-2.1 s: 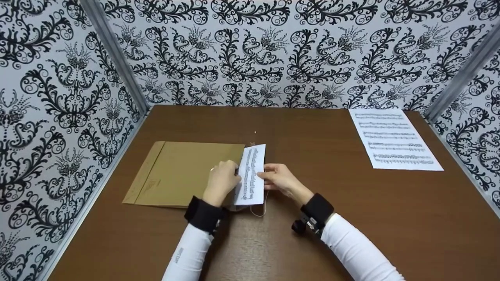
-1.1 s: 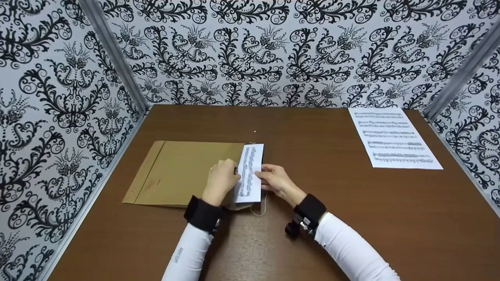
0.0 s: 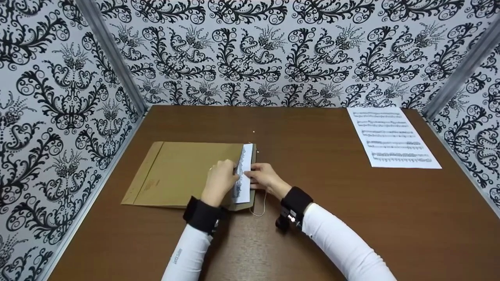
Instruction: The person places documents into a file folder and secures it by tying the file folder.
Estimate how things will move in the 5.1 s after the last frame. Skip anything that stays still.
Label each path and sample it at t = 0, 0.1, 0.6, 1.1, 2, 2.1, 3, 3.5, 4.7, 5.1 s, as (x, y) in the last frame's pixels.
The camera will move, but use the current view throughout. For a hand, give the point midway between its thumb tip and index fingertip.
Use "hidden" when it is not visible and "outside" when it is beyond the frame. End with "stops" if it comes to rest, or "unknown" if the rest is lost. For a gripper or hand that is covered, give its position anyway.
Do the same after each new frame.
right hand: (246, 174) (245, 173) (242, 176) (239, 176) (235, 175) (234, 175) (232, 175) (229, 178) (250, 175) (256, 174)

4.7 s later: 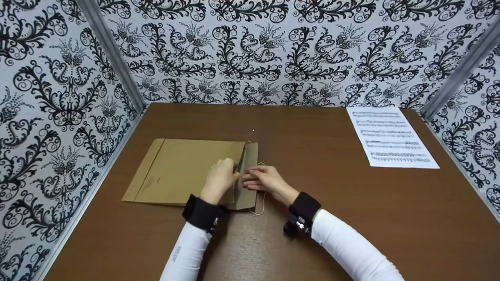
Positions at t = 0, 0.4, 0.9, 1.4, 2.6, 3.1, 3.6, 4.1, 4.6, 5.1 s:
white sheet music pages: (389, 135) (389, 135) (389, 135) (389, 135) (389, 135) (389, 135) (391, 135) (389, 138) (386, 140) (379, 144)
left hand: (239, 173) (239, 178) (240, 180) (246, 181) (276, 195) (282, 209) (281, 210) (283, 214) stops
right hand: (249, 174) (255, 173) (265, 171) (282, 167) (391, 161) (407, 166) (402, 165) (401, 168) (397, 172) (390, 178)

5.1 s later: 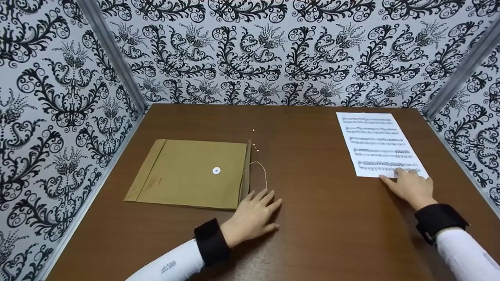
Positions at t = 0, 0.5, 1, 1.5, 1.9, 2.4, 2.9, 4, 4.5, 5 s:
white sheet music pages: (379, 143) (372, 146) (357, 151) (344, 157) (338, 160) (327, 164) (318, 169) (315, 173) stops
right hand: (390, 178) (384, 182) (370, 188) (358, 194) (351, 199) (338, 205) (329, 214) (327, 218) (340, 194) (346, 179)

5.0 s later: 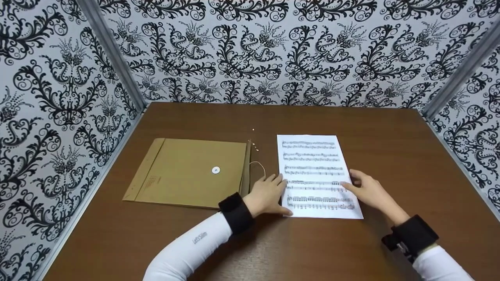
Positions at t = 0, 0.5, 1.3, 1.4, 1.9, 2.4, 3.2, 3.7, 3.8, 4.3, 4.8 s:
white sheet music pages: (315, 173) (315, 174) (316, 173) (316, 173) (316, 171) (317, 169) (321, 165) (326, 162) (326, 162) (324, 163) (318, 165)

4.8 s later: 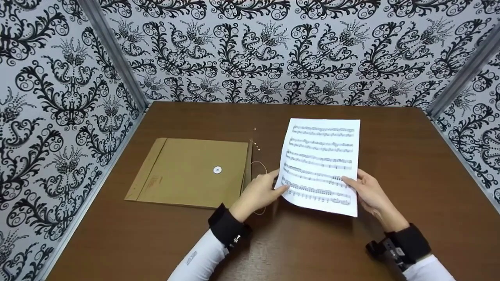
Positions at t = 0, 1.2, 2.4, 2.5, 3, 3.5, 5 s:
white sheet music pages: (320, 165) (304, 162) (290, 174) (290, 175) (288, 178) (290, 178) (298, 159)
left hand: (290, 181) (265, 165) (246, 170) (245, 169) (244, 172) (246, 171) (256, 156)
right hand: (343, 174) (327, 175) (343, 164) (343, 164) (339, 168) (339, 169) (351, 160)

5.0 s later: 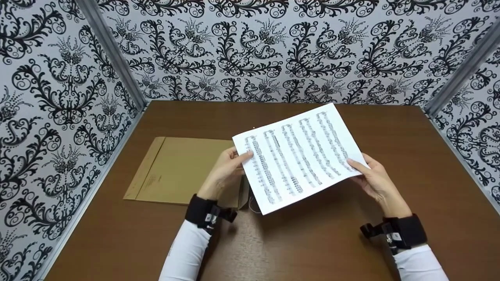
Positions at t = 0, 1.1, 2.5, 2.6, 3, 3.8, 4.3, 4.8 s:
white sheet music pages: (297, 157) (294, 155) (298, 170) (299, 173) (301, 178) (303, 178) (306, 169) (302, 167)
left hand: (255, 154) (262, 159) (262, 169) (263, 170) (265, 173) (265, 174) (255, 170) (244, 166)
right hand: (349, 159) (344, 161) (348, 164) (347, 164) (341, 170) (335, 174) (337, 168) (333, 164)

